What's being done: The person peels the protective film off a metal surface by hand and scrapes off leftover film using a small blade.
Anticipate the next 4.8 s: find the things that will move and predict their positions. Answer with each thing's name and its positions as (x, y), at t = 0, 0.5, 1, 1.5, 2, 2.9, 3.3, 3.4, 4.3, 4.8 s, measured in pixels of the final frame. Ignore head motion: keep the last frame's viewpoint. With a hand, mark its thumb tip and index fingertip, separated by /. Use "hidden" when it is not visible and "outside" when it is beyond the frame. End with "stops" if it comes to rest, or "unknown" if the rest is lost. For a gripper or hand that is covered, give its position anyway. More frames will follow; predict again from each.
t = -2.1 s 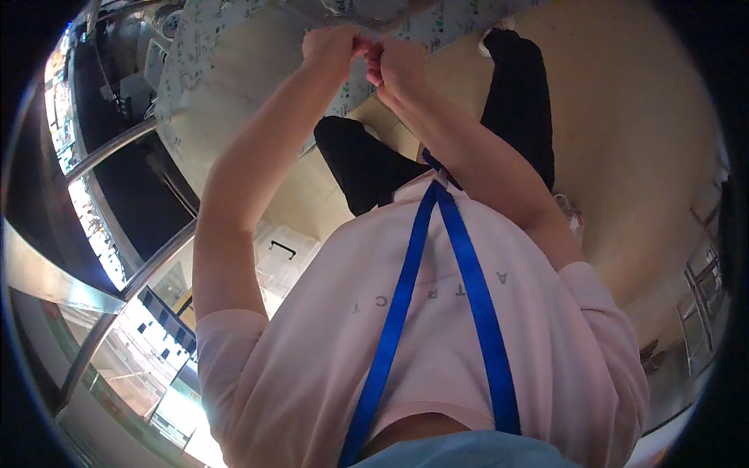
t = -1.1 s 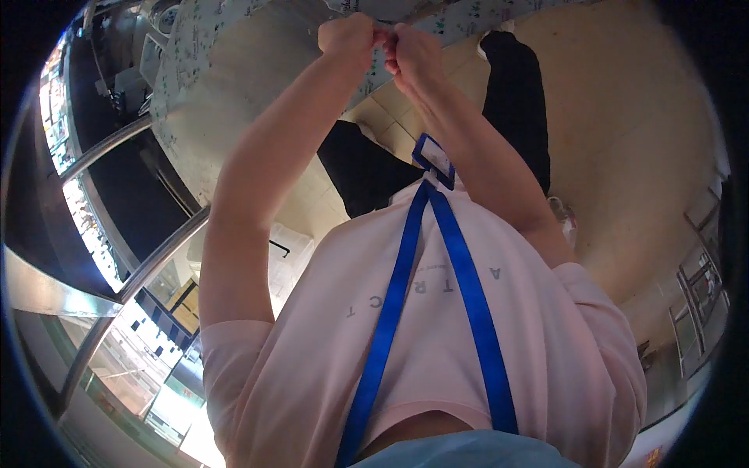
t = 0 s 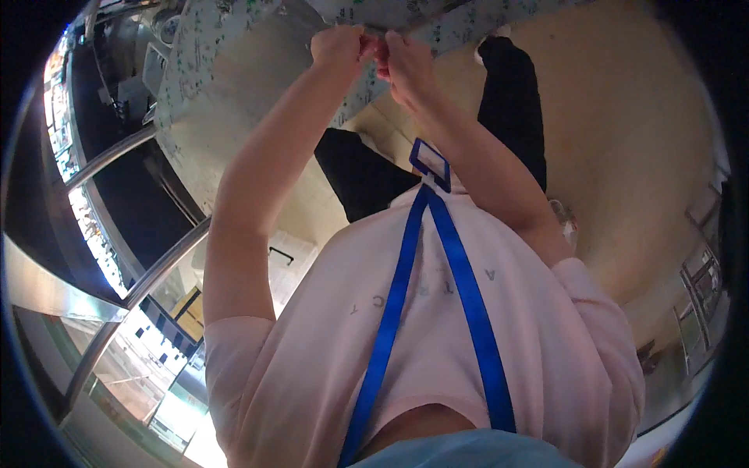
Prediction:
small metal blade: (373, 32) (379, 35) (381, 29) (336, 64) hidden hidden hidden hidden hidden hidden
white protective film with green print: (380, 11) (380, 11) (380, 11) (380, 11) (380, 11) (343, 31) (334, 18) (335, 19) (308, 40) (313, 26)
left hand: (360, 35)/(358, 36) (365, 34)/(367, 37) (367, 27)/(367, 29) (315, 56)/(325, 60) (288, 47)/(285, 41) outside/(369, 11) outside outside (323, 26)/(330, 21) (325, 20)/(331, 13)
right hand: (389, 35)/(377, 48) (395, 33)/(391, 49) (397, 23)/(396, 40) (364, 52)/(374, 63) (372, 22)/(389, 23) (362, 3)/(386, 7) (381, 20)/(393, 8) (380, 27)/(392, 17) (345, 28)/(349, 18) (344, 15)/(352, 10)

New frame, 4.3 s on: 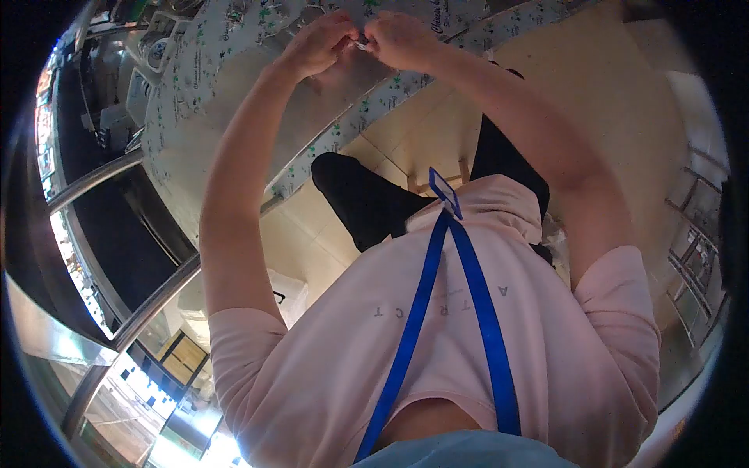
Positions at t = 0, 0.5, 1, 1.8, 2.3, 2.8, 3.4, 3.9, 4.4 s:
white protective film with green print: (363, 42) (360, 32) (355, 28) (354, 27) (366, 26) (366, 25) (362, 19) (348, 11) (345, 5)
left hand: (347, 40)/(355, 35) (348, 35)/(355, 29) (350, 30)/(358, 22) (346, 25)/(353, 18) outside (348, 26)/(352, 19) (344, 20)/(351, 11) (338, 3)/outside outside
right hand: (372, 43)/(376, 34) (366, 32)/(373, 28) (358, 33)/(367, 28) (361, 31)/(369, 22) (377, 19)/(394, 26) (374, 21)/(382, 17) (361, 10)/outside (348, 8)/outside outside

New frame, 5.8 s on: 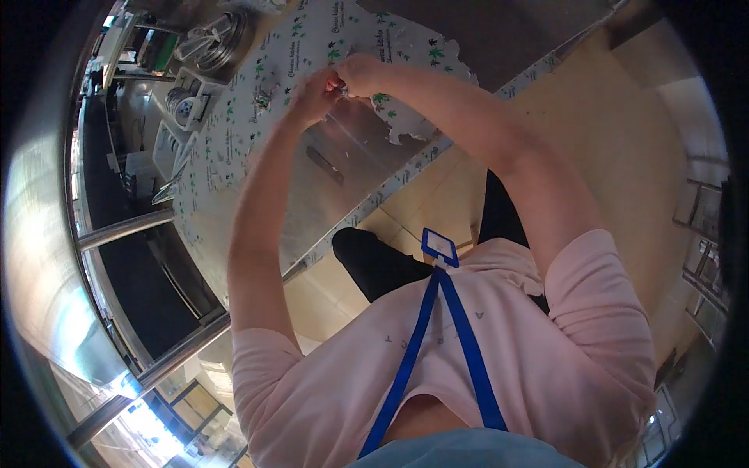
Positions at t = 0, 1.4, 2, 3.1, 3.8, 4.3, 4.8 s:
small metal blade: (325, 165) (325, 165) (325, 165) (345, 186) (357, 188) (389, 173) (405, 157)
white protective film with green print: (344, 90) (305, 97) (304, 109) (424, 127) stops
left hand: (341, 88)/(340, 79) (296, 96)/(297, 88) (309, 121)/(311, 112) (325, 180)/(323, 172) (325, 171)/(322, 169) (356, 172)/(353, 167) (391, 167)/(394, 155)
right hand: (347, 92)/(345, 78) (343, 87)/(351, 83) (362, 145)/(363, 142) (365, 199)/(374, 205) (370, 192)/(372, 198) (404, 173)/(405, 183) (417, 156)/(418, 166)

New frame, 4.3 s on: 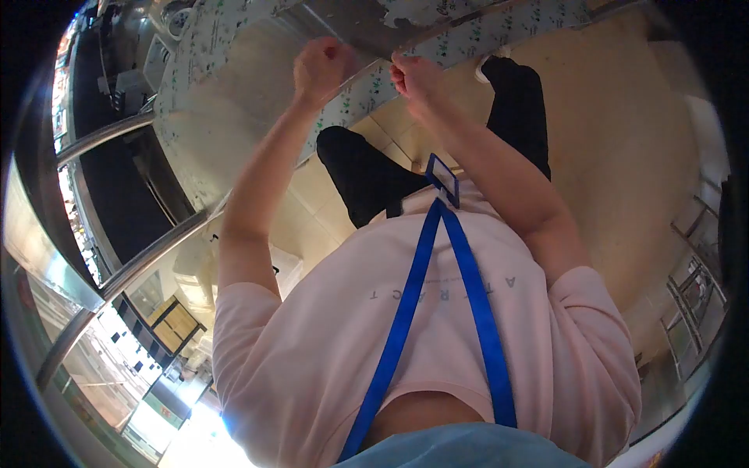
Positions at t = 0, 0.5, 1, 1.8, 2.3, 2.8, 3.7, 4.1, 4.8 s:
small metal blade: (377, 51) (397, 37) (398, 35) (398, 32) (394, 31) (394, 32) (401, 23) (409, 28) (422, 24)
left hand: (341, 49)/(339, 46) (381, 46)/(385, 33) (381, 42)/(383, 34) (384, 40)/(382, 33) (376, 29)/(377, 36) (380, 25)/(383, 31) (383, 19)/(385, 24) (396, 30)/(396, 31) (403, 20)/(404, 21)
right hand: (394, 55)/(395, 66) (412, 40)/(412, 50) (411, 35)/(411, 43) (413, 33)/(418, 40) (413, 35)/(416, 39) (406, 42)/(408, 44) (419, 27)/(414, 38) (429, 35)/(421, 47) (438, 21)/(434, 36)

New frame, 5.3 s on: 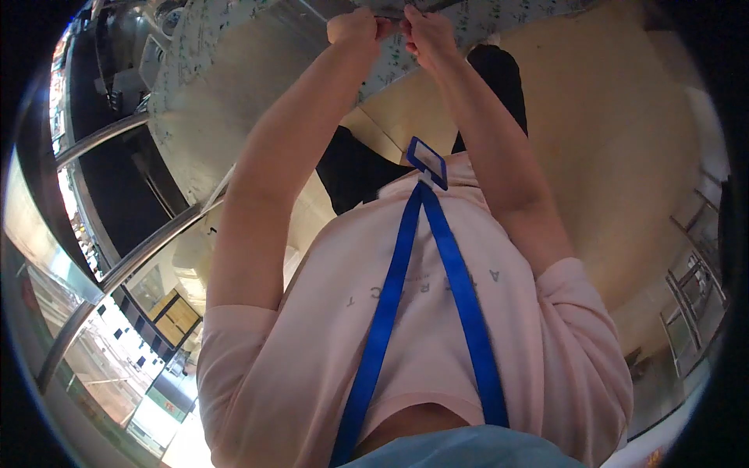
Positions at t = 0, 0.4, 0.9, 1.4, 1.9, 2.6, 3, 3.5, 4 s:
small metal blade: (389, 14) (384, 19) (393, 15) (393, 10) (406, 13) (415, 3) outside hidden hidden
left hand: (368, 19)/(370, 19) (364, 22)/(366, 23) (367, 29)/(360, 33) (365, 27)/(362, 34) (384, 18)/(389, 20) (351, 8)/(356, 16) outside outside outside/(400, 12)
right hand: (408, 10)/(407, 28) (403, 22)/(396, 37) (406, 15)/(403, 26) (409, 10)/(405, 21) (426, 6)/(425, 21) outside/(434, 13) outside outside (397, 6)/(408, 6)

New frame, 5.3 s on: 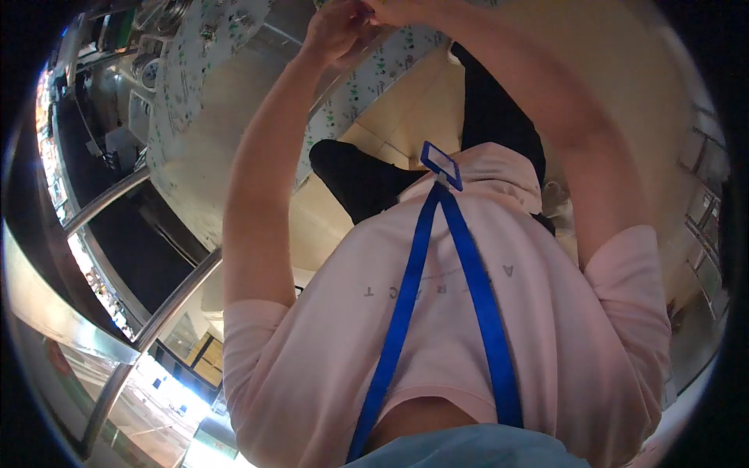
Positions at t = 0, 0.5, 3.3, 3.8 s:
white protective film with green print: (365, 12) (341, 18) outside (242, 22)
left hand: (367, 10)/(367, 9) (337, 11)/(349, 9) outside (241, 24)/(241, 28)
right hand: (364, 15)/(379, 12) (350, 21)/(360, 8) outside outside

